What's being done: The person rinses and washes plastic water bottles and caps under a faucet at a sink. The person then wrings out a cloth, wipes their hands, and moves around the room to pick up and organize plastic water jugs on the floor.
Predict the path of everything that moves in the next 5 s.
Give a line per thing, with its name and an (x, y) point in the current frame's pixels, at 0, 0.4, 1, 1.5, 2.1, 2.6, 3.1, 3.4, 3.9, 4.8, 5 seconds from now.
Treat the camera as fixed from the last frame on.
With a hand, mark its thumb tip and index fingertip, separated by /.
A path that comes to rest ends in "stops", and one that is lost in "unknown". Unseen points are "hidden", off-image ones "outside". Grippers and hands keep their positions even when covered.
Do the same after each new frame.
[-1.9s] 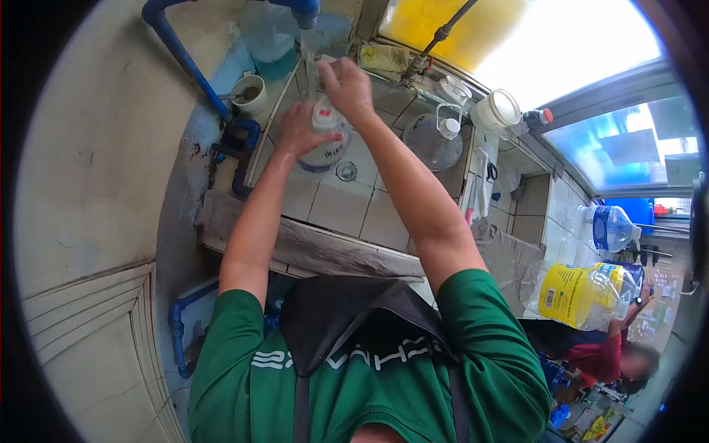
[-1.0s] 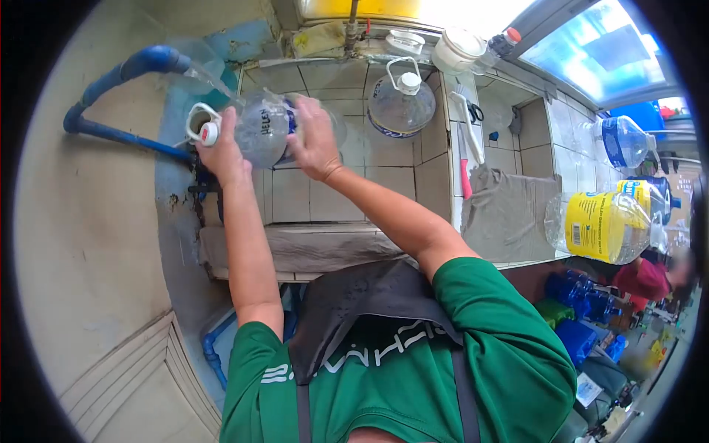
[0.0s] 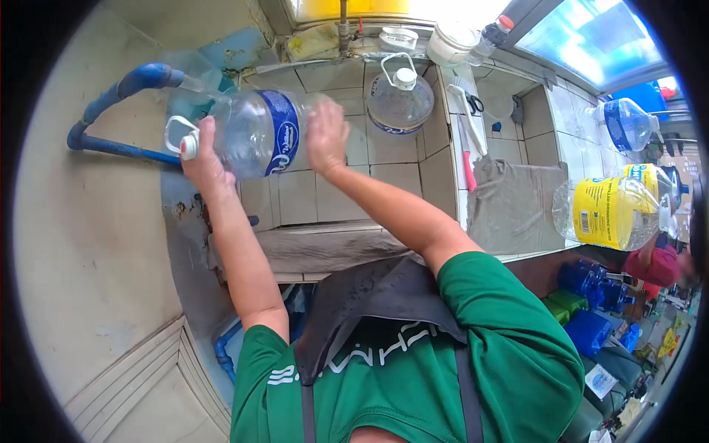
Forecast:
clear water bottle with blue label: (264, 133) (275, 132) (277, 134) (285, 146) (275, 153) (280, 149) (286, 146) (279, 133) stops
white bottle cap with red mark: (188, 147) (233, 123) hidden hidden hidden hidden hidden hidden hidden hidden hidden
left hand: (212, 119)/(201, 119) (258, 114)/(241, 109) (263, 108)/(249, 101) (269, 110)/(265, 105) (259, 105)/(250, 105) (261, 104)/(247, 109) (271, 99)/(261, 107) (267, 105)/(256, 113) (272, 116)/(252, 117) (280, 107)/(255, 103) (268, 104)/(244, 103)
right hand: (306, 117)/(322, 102) (335, 89)/(347, 90) (434, 0)/(455, 5) (260, 139)/(265, 103) (252, 145)/(265, 103) (254, 143)/(263, 103) (265, 132)/(279, 92) (344, 147)/(356, 151) (373, 184)/(377, 177) (399, 199)/(405, 196) (396, 192)/(400, 187)

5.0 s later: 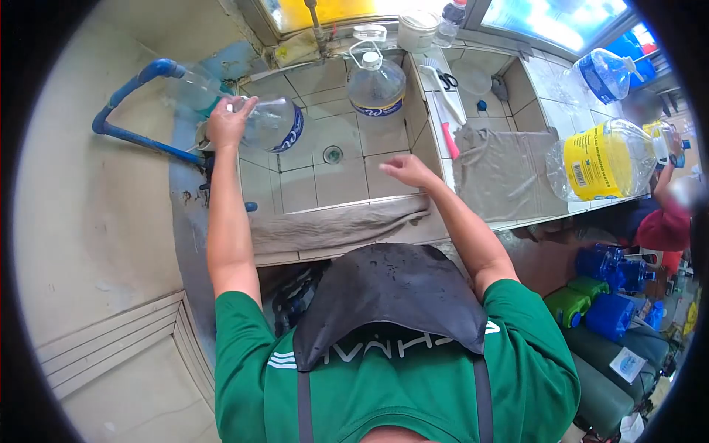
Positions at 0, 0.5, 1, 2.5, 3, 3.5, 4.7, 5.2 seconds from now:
clear water bottle with blue label: (273, 123) (308, 113) (333, 105) (284, 127) (273, 125) (272, 125) (318, 106) (300, 86)
left hand: (256, 98)/(238, 101) (178, 140)/(186, 133) (254, 148)/(266, 144) (266, 92)/(253, 101) (265, 107)/(248, 108) (262, 106)/(248, 109) (242, 157)/(252, 152) (283, 130)/(289, 121)
right hand: (381, 168)/(388, 167) (410, 98)/(393, 89) (380, 108)/(406, 64) (386, 183)/(394, 172) (392, 191)/(399, 181) (392, 189)/(399, 180) (369, 114)/(387, 70) (301, 111)/(326, 22)

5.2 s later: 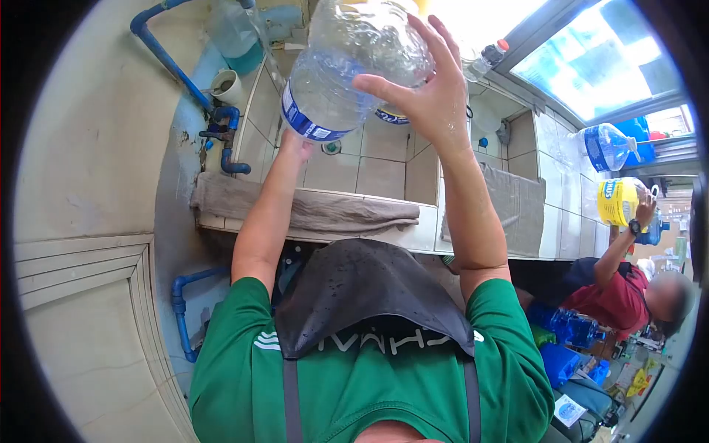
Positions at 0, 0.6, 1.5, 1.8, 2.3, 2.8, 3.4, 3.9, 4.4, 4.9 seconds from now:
clear water bottle with blue label: (349, 66) (340, 71) (302, 105) (299, 103) (291, 93) (355, 83) (402, 93) (441, 97) (490, 128) (496, 158)
white bottle cap with red mark: hidden hidden hidden hidden hidden hidden hidden hidden (365, 130) (434, 126)
left hand: (305, 103)/(312, 98) (320, 118)/(327, 122) (300, 77)/(283, 73) (299, 80)/(281, 72) (287, 65)/(270, 58) (235, 81)/(249, 71) (301, 100)/(307, 120) (329, 131)/(323, 127) (372, 117)/(372, 121) (438, 108)/(444, 126)
right hand: (366, 84)/(420, 21) (351, 59)/outside (383, 182)/(395, 180) (383, 181)/(395, 180) (397, 160)/(393, 166) (406, 121)/(449, 92) (437, 78)/(477, 71) (485, 94)/(528, 84) (573, 159)/(577, 152) (571, 198)/(559, 189)

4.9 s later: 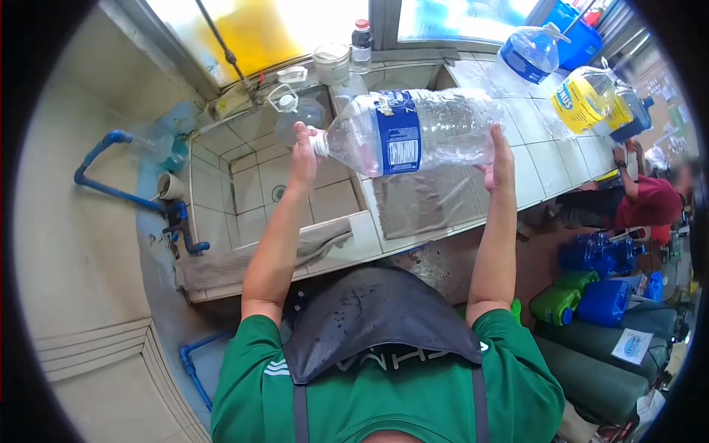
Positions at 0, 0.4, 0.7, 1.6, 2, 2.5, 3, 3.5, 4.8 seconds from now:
clear water bottle with blue label: (410, 132) (424, 132) (451, 123) (557, 105) stops
white bottle cap with red mark: (312, 143) (369, 90) (450, 71) hidden hidden hidden hidden hidden hidden
clear water bottle with blue and yellow label: (297, 119) (297, 119) (297, 119) (297, 119) (283, 131) (211, 183) (211, 181) (217, 177) (221, 189)
plain white bottle cap: (287, 102) (287, 102) (287, 102) (287, 102) (260, 115) (192, 165) (200, 168) (206, 169) hidden
white scrub brush: (291, 75) (291, 75) (291, 75) (291, 75) (291, 75) (291, 75) (292, 75) (262, 104) (203, 170)
left hand: (304, 126)/(325, 136) (374, 78)/(381, 70) (464, 82)/(462, 52) (273, 89)/(271, 81) (263, 120)/(261, 109) (198, 171)/(196, 161) (211, 169)/(203, 164) (218, 176)/(202, 161) (212, 179)/(203, 164)
right hand: (498, 127)/(491, 125) (492, 144)/(478, 160) (459, 172)/(514, 122) (528, 125)/(574, 147) (476, 159)/(503, 153) (272, 173)/(279, 147) (273, 107)/(272, 80) (247, 112)/(262, 93) (197, 170)/(211, 148)

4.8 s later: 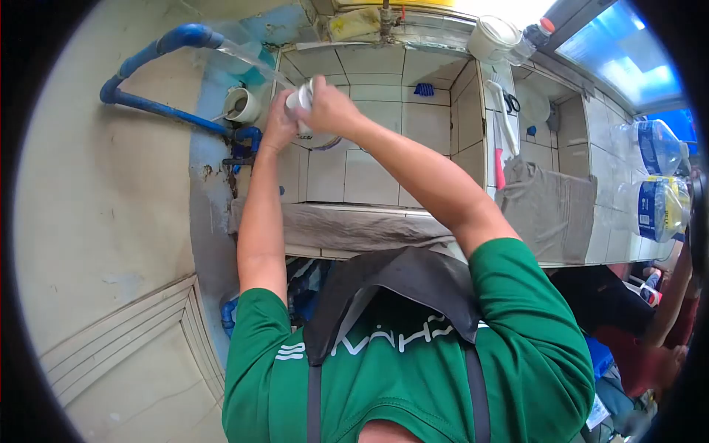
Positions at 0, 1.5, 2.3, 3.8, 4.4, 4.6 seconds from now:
clear water bottle with blue and yellow label: (317, 128) (316, 107) stops
white scrub brush: (300, 100) (309, 106) (297, 103) (316, 53) (319, 58) (292, 92)
left hand: (308, 112)/(300, 91) (305, 88)/(302, 77) (294, 69)/(280, 78) (279, 68)/(288, 67) (279, 65)/(290, 57) (287, 62)/(293, 55)
right hand: (299, 101)/(323, 77) (310, 140)/(309, 114) (310, 143)/(304, 116) (322, 75)/(312, 44) (335, 72)/(326, 45) (324, 82)/(312, 59)

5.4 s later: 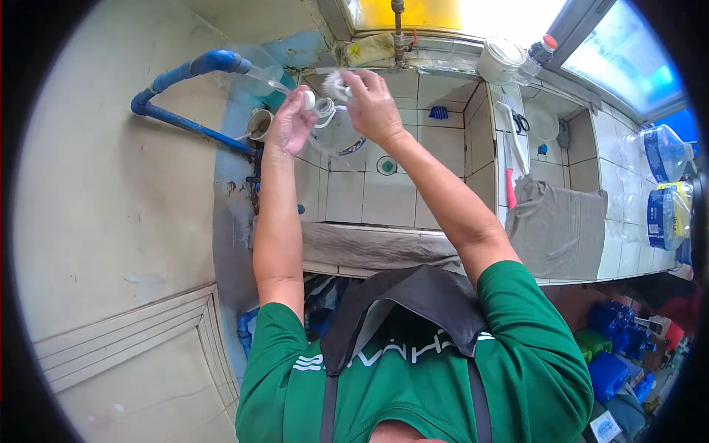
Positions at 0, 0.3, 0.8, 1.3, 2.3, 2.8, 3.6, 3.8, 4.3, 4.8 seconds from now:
white scrub brush: (338, 86) (346, 84) (314, 120) (345, 92) (338, 89) (320, 113) (344, 89) (314, 126) (351, 92) (313, 130)
left hand: (297, 93)/(303, 89) (298, 97)/(305, 93) (309, 93)/(314, 90) (306, 91)/(313, 89) (299, 94)/(308, 91) (305, 93)/(314, 92) (297, 101)/(306, 96) (306, 101)/(310, 99) (308, 101)/(314, 98) (313, 100)/(320, 100)
right hand: (347, 105)/(333, 83) (352, 102)/(341, 78) (344, 116)/(331, 93) (359, 106)/(353, 81) (345, 109)/(339, 84) (341, 121)/(324, 101) (351, 105)/(338, 85) (335, 125)/(313, 117) (358, 109)/(345, 85) (342, 126)/(333, 102)

